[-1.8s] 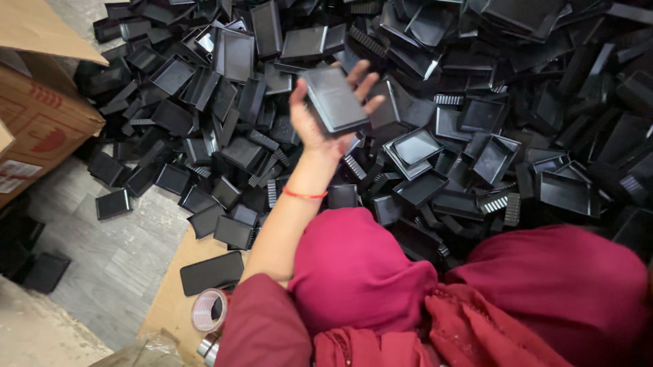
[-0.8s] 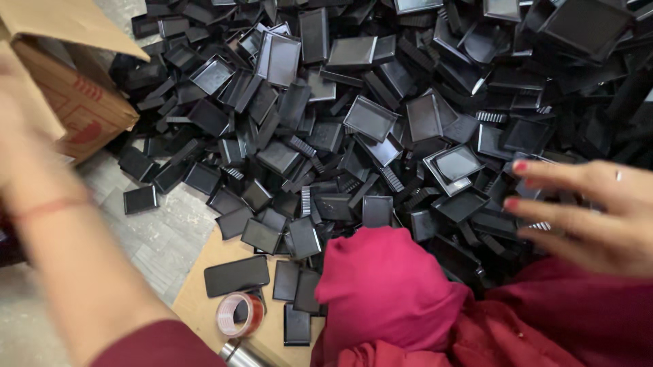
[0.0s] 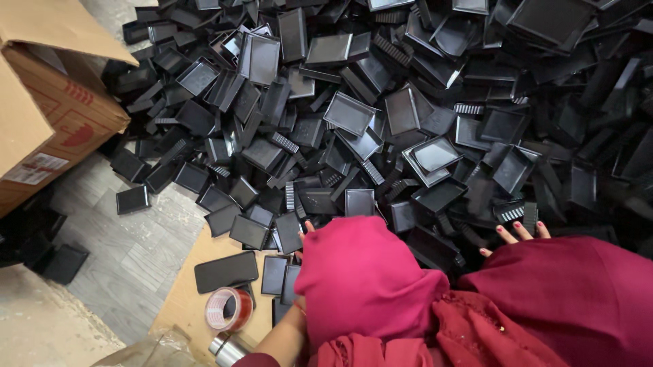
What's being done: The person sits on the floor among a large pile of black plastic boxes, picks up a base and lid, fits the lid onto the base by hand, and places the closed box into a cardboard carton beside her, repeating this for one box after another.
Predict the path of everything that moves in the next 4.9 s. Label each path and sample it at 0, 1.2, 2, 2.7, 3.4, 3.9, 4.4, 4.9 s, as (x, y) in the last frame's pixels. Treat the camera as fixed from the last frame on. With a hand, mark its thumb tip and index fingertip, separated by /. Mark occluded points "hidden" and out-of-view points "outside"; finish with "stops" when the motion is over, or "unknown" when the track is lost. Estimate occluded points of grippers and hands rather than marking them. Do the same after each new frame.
ribbed black plastic base: hidden hidden hidden hidden hidden (449, 86) (480, 97) (486, 145)
left hand: (348, 242)/(333, 217) (337, 211)/(307, 171) (154, 136)/(171, 184) (303, 149)/(277, 121) (395, 134)/(415, 114) (380, 123)/(393, 108) (408, 116)/(400, 91) (417, 170)/(438, 143)
right hand: (485, 267)/(477, 239) (488, 253)/(484, 236) (502, 259)/(490, 243) (519, 191)/(512, 180) (429, 109)/(420, 81) (463, 112)/(459, 94) (499, 109)/(500, 95) (476, 165)/(493, 140)

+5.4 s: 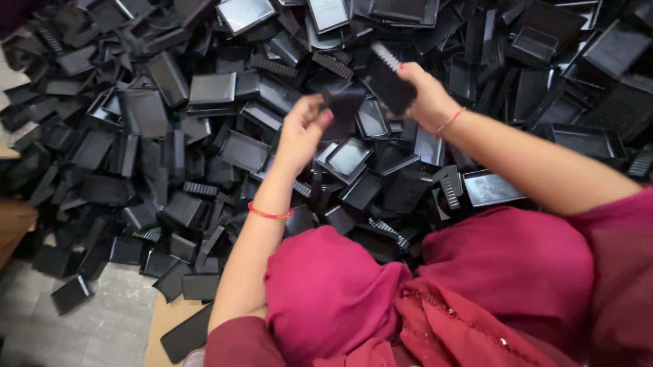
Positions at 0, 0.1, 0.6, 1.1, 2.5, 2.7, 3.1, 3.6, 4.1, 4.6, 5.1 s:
ribbed black plastic base: (390, 80) (374, 69) (326, 90) (327, 98) hidden hidden hidden hidden hidden hidden hidden
black plastic lid: (342, 108) (330, 95) (307, 93) (319, 108) hidden hidden hidden hidden hidden hidden hidden
black plastic lid: hidden hidden hidden hidden hidden hidden hidden (379, 121) (403, 123) (409, 120) (344, 87)
left hand: (331, 117)/(331, 98) (310, 92)/(311, 69) (327, 107)/(302, 66) (326, 119)/(321, 84) unknown
right hand: (398, 72)/(387, 72) (391, 61)/(369, 64) (349, 112)/(334, 67) (354, 112)/(337, 73) (356, 178)/(326, 151) (357, 161)/(336, 134) (378, 137)/(367, 110) (396, 110)/(400, 100) (406, 152)/(405, 113) (412, 140)/(409, 113) (370, 112)/(349, 72)

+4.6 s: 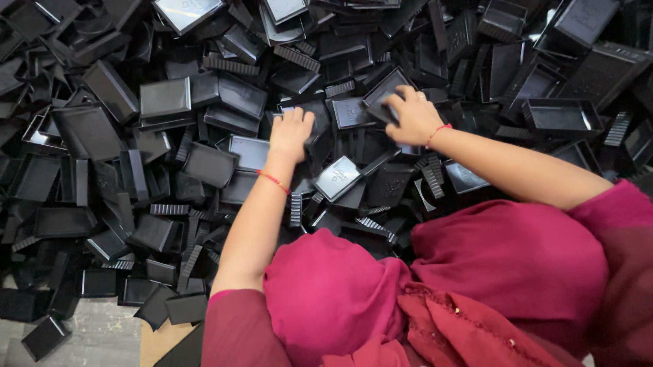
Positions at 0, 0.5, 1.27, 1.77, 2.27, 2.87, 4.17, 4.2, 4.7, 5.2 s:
black plastic lid: (385, 107) (309, 89) (272, 128) (302, 161) hidden hidden hidden hidden hidden hidden
ribbed black plastic base: (311, 122) (300, 109) (260, 155) (295, 154) hidden hidden hidden hidden hidden hidden
black plastic lid: hidden hidden hidden hidden hidden hidden (408, 96) (408, 96) (314, 85) (292, 113)
ribbed black plastic base: hidden hidden hidden hidden hidden hidden (351, 121) (349, 121) (307, 105) (281, 127)
left hand: (303, 141)/(307, 110) (313, 107)/(281, 60) (309, 159)/(246, 95) (289, 164)/(249, 143) outside (268, 202)/(255, 171) (348, 142)/(350, 98) (347, 140)/(343, 94) (331, 120)/(289, 61) (315, 144)/(251, 77)
right hand: (389, 127)/(384, 100) (342, 114)/(313, 72) (321, 171)/(273, 132) (335, 171)/(316, 138) (351, 192)/(310, 160) (358, 151)/(333, 120) (425, 86)/(415, 84) (423, 85)/(411, 81) (352, 112)/(319, 68) (321, 160)/(297, 106)

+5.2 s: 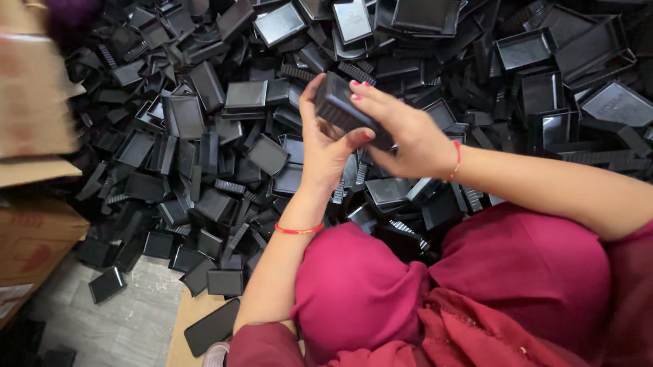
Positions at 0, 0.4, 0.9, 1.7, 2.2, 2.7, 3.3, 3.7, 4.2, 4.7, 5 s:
black plastic lid: (352, 106) (360, 158) hidden hidden hidden hidden hidden hidden hidden hidden hidden
ribbed black plastic base: (342, 116) (357, 149) hidden hidden hidden hidden hidden hidden hidden hidden hidden
ribbed black plastic base: hidden hidden hidden hidden hidden (312, 113) (327, 134) (337, 129) (344, 133) (343, 136) (341, 151)
black plastic lid: hidden hidden hidden hidden hidden hidden (440, 106) (345, 118) (354, 123) (345, 122) (342, 160)
left hand: (368, 133)/(323, 77) (369, 165)/(333, 143) outside (354, 171)/(357, 149) (383, 168)/(399, 129) (334, 132)/(302, 96) (324, 134)/(307, 105) (337, 133)/(327, 105) (357, 147)/(332, 95) (335, 140)/(318, 106) (347, 166)/(311, 155)
right hand: (370, 149)/(358, 97) (380, 173)/(360, 146) (396, 171)/(375, 146) (437, 139)/(423, 120) (475, 98)/(481, 96) (435, 141)/(430, 124) (433, 113)/(428, 103) (353, 148)/(332, 98) (372, 139)/(346, 106) (368, 147)/(348, 116) (367, 172)/(352, 152)

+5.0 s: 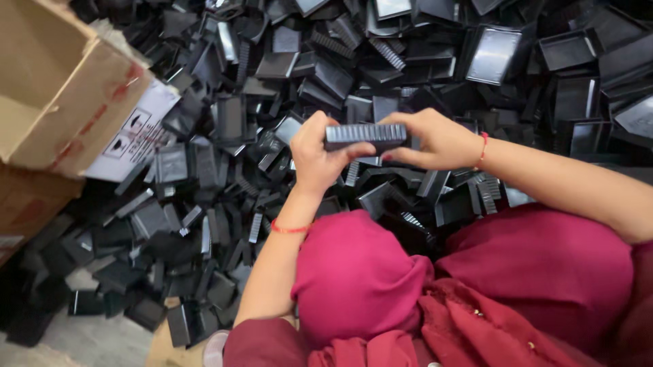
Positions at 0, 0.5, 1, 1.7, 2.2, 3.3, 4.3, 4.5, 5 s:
ribbed black plastic base: (365, 134) (160, 203) (24, 118) hidden hidden hidden hidden hidden hidden
black plastic lid: (365, 143) (162, 203) (26, 116) hidden hidden hidden hidden hidden hidden
black plastic lid: hidden hidden hidden hidden (350, 135) (406, 123) (395, 92) (391, 82) (380, 98)
ribbed black plastic base: hidden hidden hidden hidden hidden (278, 136) (328, 108) (375, 88) (368, 106)
left hand: (370, 150)/(334, 133) (183, 213)/(144, 210) (41, 156)/(16, 130) (205, 173)/(176, 175) (337, 126)/(329, 107) (282, 135)/(271, 127) (331, 133)/(311, 74) (394, 123)/(361, 52) (387, 126)/(351, 71)
right hand: (390, 158)/(377, 136) (402, 161)/(382, 139) (405, 159)/(384, 137) (407, 175)/(387, 155) (393, 162)/(385, 113) (412, 125)/(395, 110) (409, 110)/(396, 75) (410, 117)/(400, 72) (397, 145)/(388, 86)

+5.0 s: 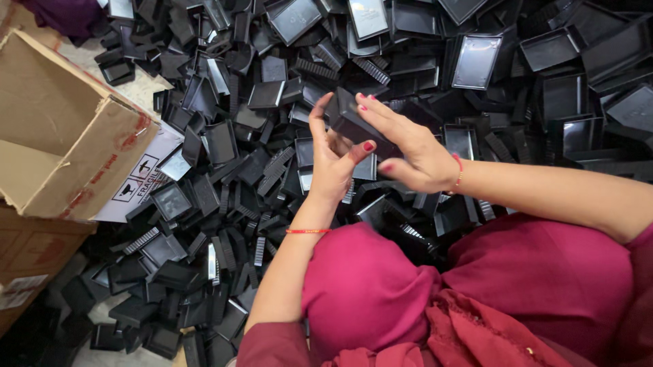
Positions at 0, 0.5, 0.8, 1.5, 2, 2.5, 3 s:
black plastic lid: (360, 120) (310, 158) (16, 94) hidden hidden hidden hidden
ribbed black plastic base: (350, 129) (309, 162) (16, 96) hidden hidden hidden hidden
black plastic lid: hidden hidden hidden (372, 146) (385, 129) (375, 137) (372, 108)
ribbed black plastic base: hidden hidden hidden hidden (286, 153) (286, 143) (356, 114)
left hand: (371, 146)/(332, 96) (320, 179)/(289, 174) (111, 121)/(40, 108) (344, 138)/(341, 131) (294, 153)/(276, 146) (295, 136)/(292, 128) (382, 134)/(358, 90)
right hand: (380, 165)/(364, 111) (374, 181)/(349, 144) (379, 179)/(358, 159) (385, 155)/(371, 109) (416, 121)/(379, 135) (393, 138)/(371, 125) (393, 142)/(379, 103)

